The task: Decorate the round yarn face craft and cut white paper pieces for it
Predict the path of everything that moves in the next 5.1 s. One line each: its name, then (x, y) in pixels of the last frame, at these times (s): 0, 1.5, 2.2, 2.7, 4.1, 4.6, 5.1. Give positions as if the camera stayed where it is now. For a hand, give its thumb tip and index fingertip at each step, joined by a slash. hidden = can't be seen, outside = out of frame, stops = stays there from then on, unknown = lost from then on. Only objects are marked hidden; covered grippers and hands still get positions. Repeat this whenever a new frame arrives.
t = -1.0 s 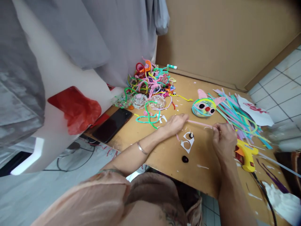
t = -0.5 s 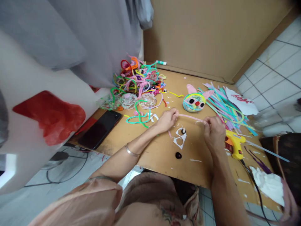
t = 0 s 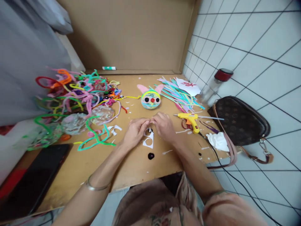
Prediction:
pink pipe cleaner: (150, 121) (155, 118) (153, 127) (156, 126) hidden hidden (139, 97)
left hand: (148, 121)/(150, 126) (150, 123)/(150, 127) (151, 121)/(152, 128) (159, 129)/(158, 130) unknown
right hand: (153, 120)/(151, 123) (161, 111)/(163, 116) (158, 113)/(161, 117) (155, 115)/(157, 118) (149, 107)/(155, 96) (150, 107)/(158, 94) (151, 106)/(159, 93)

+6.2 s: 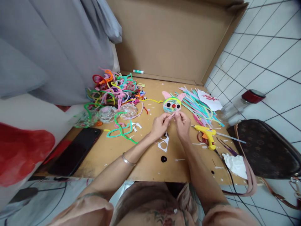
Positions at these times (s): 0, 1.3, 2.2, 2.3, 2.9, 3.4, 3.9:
pink pipe cleaner: (172, 116) (169, 124) (163, 120) (162, 121) (162, 126) (163, 123) (158, 128)
left hand: (172, 117)/(172, 121) (168, 121)/(168, 123) (157, 114)/(157, 120) (157, 113)/(156, 120) (154, 112)/(152, 119) (154, 110)/(153, 118) (150, 109)/(148, 116)
right hand: (176, 112)/(173, 117) (166, 124)/(167, 127) (166, 124)/(170, 127) (167, 124)/(170, 127) (164, 127)/(169, 131) (167, 125)/(172, 130) (165, 133)/(171, 133)

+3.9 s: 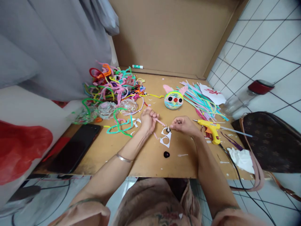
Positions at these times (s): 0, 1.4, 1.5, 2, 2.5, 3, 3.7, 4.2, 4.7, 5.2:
pink pipe cleaner: (160, 122) (158, 134) (158, 134) (158, 133) (161, 134) (156, 139) hidden hidden hidden (152, 126)
white paper scrap with round holes: (166, 138) (170, 122) (170, 122) (170, 124) (169, 125) (168, 127) (171, 137) stops
white paper sheet with red print: (213, 94) (213, 94) (213, 94) (213, 94) (213, 94) (213, 94) (213, 94) (213, 94) (214, 83) (215, 48)
red paper scrap: hidden hidden hidden hidden hidden hidden hidden hidden (212, 89) (210, 63)
left hand: (151, 103)/(149, 111) (171, 116)/(167, 121) (170, 115)/(166, 120) (167, 109)/(165, 118) (164, 114)/(166, 116) (168, 115)/(169, 119) (167, 120)/(167, 122) (168, 119)/(169, 121) (169, 119)/(171, 121) (181, 128)/(178, 115)
right hand: (168, 127)/(173, 128) (171, 119)/(174, 121) (172, 118)/(174, 121) (173, 120)/(174, 121) (172, 122)/(172, 120) (170, 123)/(170, 123) (200, 97)/(200, 95) unknown

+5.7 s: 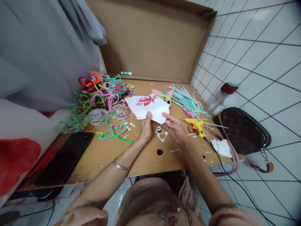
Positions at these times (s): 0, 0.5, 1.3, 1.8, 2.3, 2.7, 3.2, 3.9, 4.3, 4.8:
white paper sheet with red print: (149, 106) (146, 104) (141, 101) (142, 102) (144, 103) (144, 102) (141, 102) (141, 100) (147, 95) (158, 95)
yellow hot glue gun: (197, 126) (197, 126) (197, 124) (190, 126) (193, 124) stops
red-handled scissors: (192, 129) (192, 129) (192, 129) (196, 129) (199, 129) (200, 128) (209, 128) (193, 129) (178, 136) (174, 138)
right hand: (164, 121)/(162, 114) (179, 140)/(174, 139) (201, 132)/(203, 125) (191, 135)/(196, 127) (199, 131)/(199, 133) (203, 126)/(206, 125) (215, 122)/(212, 118) (196, 124)/(194, 124) (175, 139)/(175, 135) (149, 106)/(151, 100)

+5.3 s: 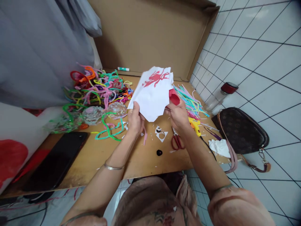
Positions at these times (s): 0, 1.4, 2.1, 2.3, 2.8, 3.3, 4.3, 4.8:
white paper sheet with red print: (153, 92) (122, 83) (130, 90) (131, 91) (128, 84) (126, 87) (129, 89) (135, 91)
red-handled scissors: (176, 140) (176, 140) (175, 138) (176, 133) (151, 114) (154, 125) (150, 125) (159, 106)
red paper scrap: (174, 98) (192, 97) stops
left hand: (135, 99)/(141, 98) (130, 97)/(129, 95) (144, 103)/(136, 97) (143, 104)/(137, 97) (139, 103)/(136, 110) (138, 103)/(132, 100) (140, 105)/(134, 99) (143, 110)/(137, 103)
right hand: (163, 97)/(166, 97) (191, 103)/(192, 100) (180, 142)/(178, 138) (178, 135)/(180, 127) (154, 126)/(154, 113) (149, 133)/(147, 126) (152, 134)/(153, 127) (153, 109)/(159, 103)

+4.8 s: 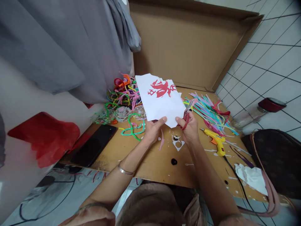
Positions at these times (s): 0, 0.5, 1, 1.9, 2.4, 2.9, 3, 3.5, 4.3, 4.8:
white paper sheet with red print: (161, 99) (163, 119) (166, 123) (171, 127) (160, 124) (168, 126) stops
red-handled scissors: (187, 116) (187, 153) (172, 145) (173, 144) (171, 151) (178, 156) (177, 155) (173, 150) (171, 149) (172, 147)
left hand: (166, 116)/(161, 109) (165, 125)/(162, 125) (166, 132)/(163, 127) (168, 136)/(163, 130) (163, 129)/(158, 126) (169, 136)/(164, 130) (170, 139)/(166, 131) (169, 140)/(167, 129) (165, 134)/(163, 128) (166, 135)/(165, 130)
right hand: (175, 117)/(181, 112) (183, 150)/(176, 147) (168, 142)/(165, 149) (167, 143)/(165, 148) (169, 151)/(162, 152) (173, 156)/(172, 161) (172, 155)/(175, 162) (167, 150)/(169, 153) (164, 150)/(170, 155) (163, 147)/(167, 151)

